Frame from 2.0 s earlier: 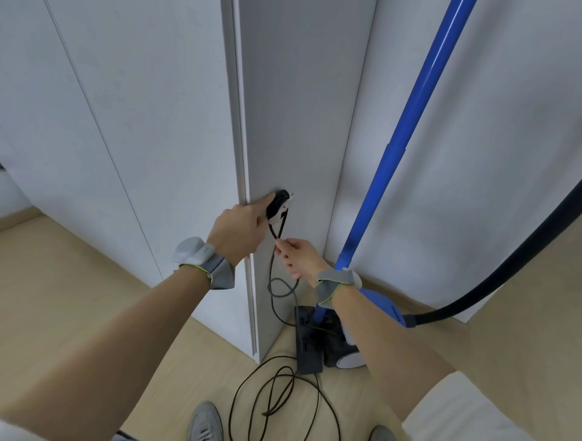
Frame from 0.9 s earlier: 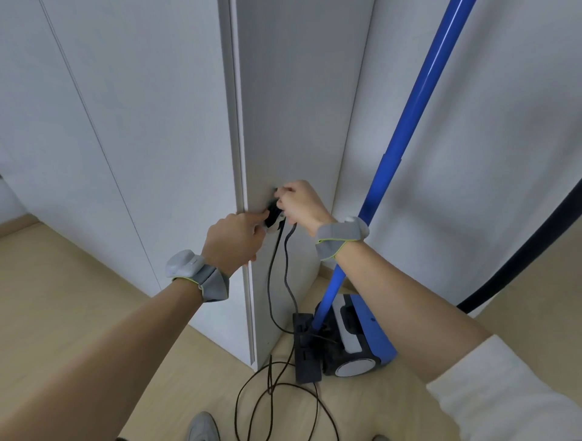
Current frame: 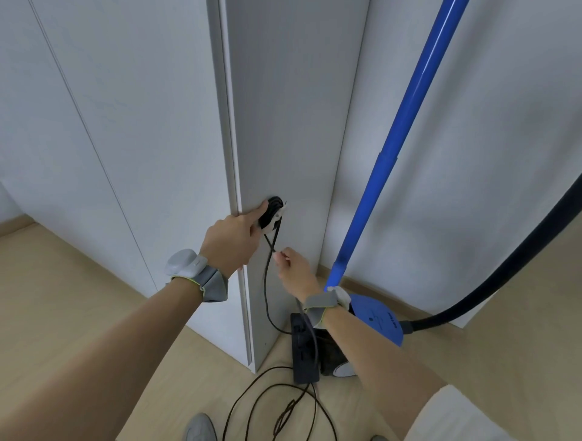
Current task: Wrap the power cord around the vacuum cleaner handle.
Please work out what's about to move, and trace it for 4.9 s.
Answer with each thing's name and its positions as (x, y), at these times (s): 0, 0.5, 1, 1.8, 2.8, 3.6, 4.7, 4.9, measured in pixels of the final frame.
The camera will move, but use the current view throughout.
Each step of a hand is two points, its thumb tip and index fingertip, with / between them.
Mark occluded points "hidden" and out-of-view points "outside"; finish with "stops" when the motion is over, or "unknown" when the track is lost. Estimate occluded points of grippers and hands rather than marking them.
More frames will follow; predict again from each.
black power cord: (276, 234) (278, 230) (277, 231) (274, 208) (278, 230) stops
right hand: (276, 254)/(279, 267) (301, 212)/(297, 220) (289, 190)/(292, 203) (259, 234)/(260, 232) (302, 223)/(299, 231) (281, 173)/(274, 188) (266, 260)/(259, 271) (281, 268)/(275, 277)

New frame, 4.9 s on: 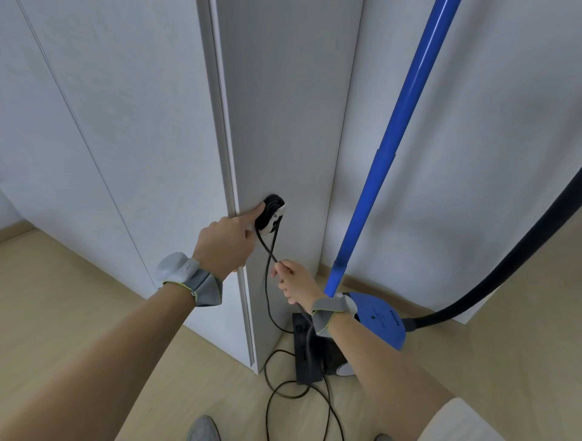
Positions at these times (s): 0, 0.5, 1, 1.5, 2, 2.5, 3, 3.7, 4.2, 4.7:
black power cord: (276, 231) (276, 228) (276, 228) (271, 200) (275, 229) (275, 229) (276, 226) (273, 231) (266, 203) (274, 228)
left hand: (243, 230)/(266, 201) (243, 227)/(266, 203) (243, 229)/(265, 203) (234, 213)/(238, 213) (250, 218)/(267, 198) (251, 224)/(266, 197) (250, 224)/(265, 196) (247, 221)/(268, 199) (238, 208)/(253, 199) (245, 215)/(265, 195)
right hand: (280, 268)/(274, 278) (297, 217)/(292, 226) (291, 172)/(287, 178) (262, 212)/(260, 224) (253, 250)/(246, 263) (284, 245)/(284, 262) (292, 201)/(295, 205) (276, 193)/(268, 198) (255, 221)/(254, 233) (251, 249)/(248, 255)

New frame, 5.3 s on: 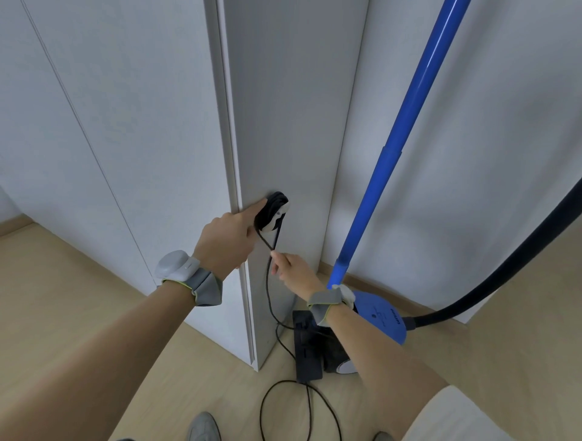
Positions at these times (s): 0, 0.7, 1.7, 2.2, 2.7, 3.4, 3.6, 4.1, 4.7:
black power cord: (278, 228) (279, 225) (278, 199) (273, 207) (278, 225) stops
left hand: (247, 225)/(265, 198) (248, 226)/(266, 199) (243, 217)/(245, 220) (248, 220)/(265, 199) (245, 219)/(266, 202) stops
right hand: (273, 251)/(274, 275) (295, 199)/(297, 199) (263, 211)/(267, 217) (262, 227)/(259, 240) (271, 246)/(269, 261) (290, 239)/(290, 250) (290, 221)/(297, 234) (294, 188)/(292, 194) (298, 172)/(291, 180)

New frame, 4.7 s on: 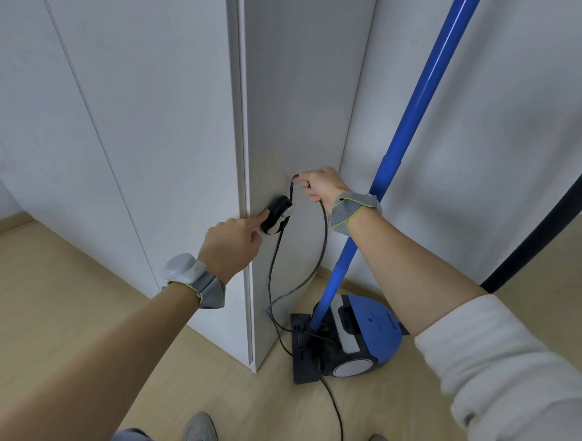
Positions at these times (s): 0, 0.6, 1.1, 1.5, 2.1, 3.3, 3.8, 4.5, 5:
black power cord: (282, 228) (268, 218) (279, 211) (278, 215) (277, 215) (284, 228) stops
left hand: (252, 229)/(269, 207) (247, 217)/(252, 213) (263, 218)/(275, 200) (271, 219)/(275, 201) (260, 222)/(271, 201) (274, 241)/(273, 200) (258, 239)/(268, 207) (258, 243)/(269, 203) (261, 247)/(267, 204)
right hand: (302, 178)/(296, 185) (276, 212)/(274, 199) (276, 237)/(266, 222) (292, 219)/(286, 219) (289, 217)/(284, 219) (273, 251)/(267, 265) (273, 247)/(274, 264) (279, 245)/(280, 260) (295, 256)/(308, 273)

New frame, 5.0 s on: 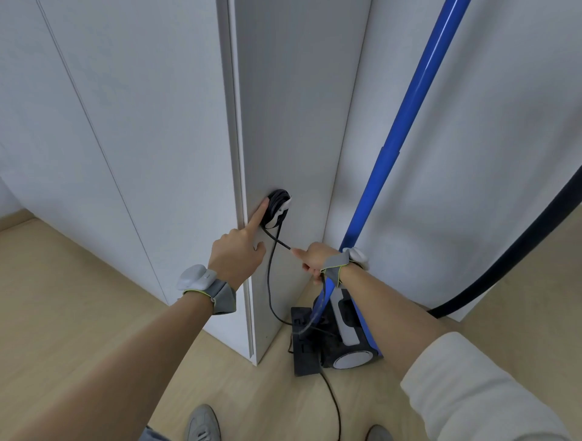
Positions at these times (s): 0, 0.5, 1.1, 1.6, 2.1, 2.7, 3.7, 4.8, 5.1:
black power cord: (279, 225) (278, 224) (279, 222) (279, 222) (266, 207) (277, 222) (278, 224) (278, 225) (277, 230)
left hand: (258, 240)/(263, 197) (263, 243)/(263, 197) (260, 241)/(260, 199) (252, 236)/(263, 200) (235, 217)/(239, 218) (254, 230)/(263, 205) (259, 231)/(261, 196) (265, 252)/(256, 214) (264, 251)/(256, 216)
right hand: (293, 250)/(306, 266) (287, 260)/(297, 276) (295, 216)/(294, 222) (289, 184)/(288, 189) (270, 205)/(266, 199) (259, 240)/(262, 255) (272, 271)/(273, 288) (319, 394)/(320, 403) (320, 414)/(322, 428)

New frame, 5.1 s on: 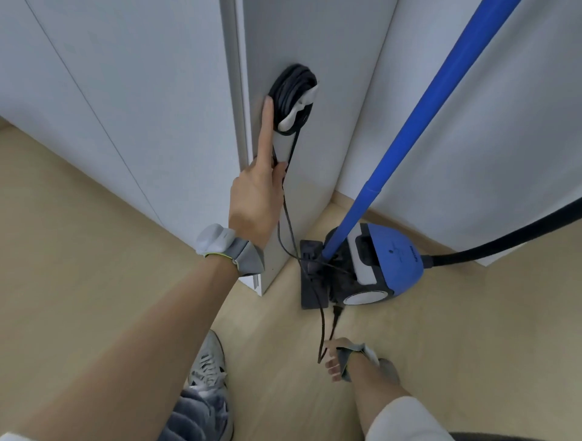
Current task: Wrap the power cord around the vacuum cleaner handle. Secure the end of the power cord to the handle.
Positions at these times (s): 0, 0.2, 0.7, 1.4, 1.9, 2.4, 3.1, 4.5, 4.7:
black power cord: (296, 133) (297, 131) (297, 130) (298, 130) (297, 128) (300, 126) (298, 117) (304, 130) (302, 131)
left hand: (275, 165)/(265, 104) (275, 164)/(264, 104) (275, 168)/(266, 101) (273, 167)/(267, 96) (253, 151)/(263, 91) (254, 143)/(263, 96) (275, 105)/(276, 75) (315, 180)/(316, 158) (314, 218)/(315, 206)
right hand: (327, 348)/(327, 360) (319, 351)/(318, 359) (341, 343)/(335, 347) (376, 252)/(362, 279) (356, 173)/(360, 141) (336, 110)/(319, 110) (319, 99)/(309, 92) (353, 99)/(335, 107) (340, 93)/(323, 103)

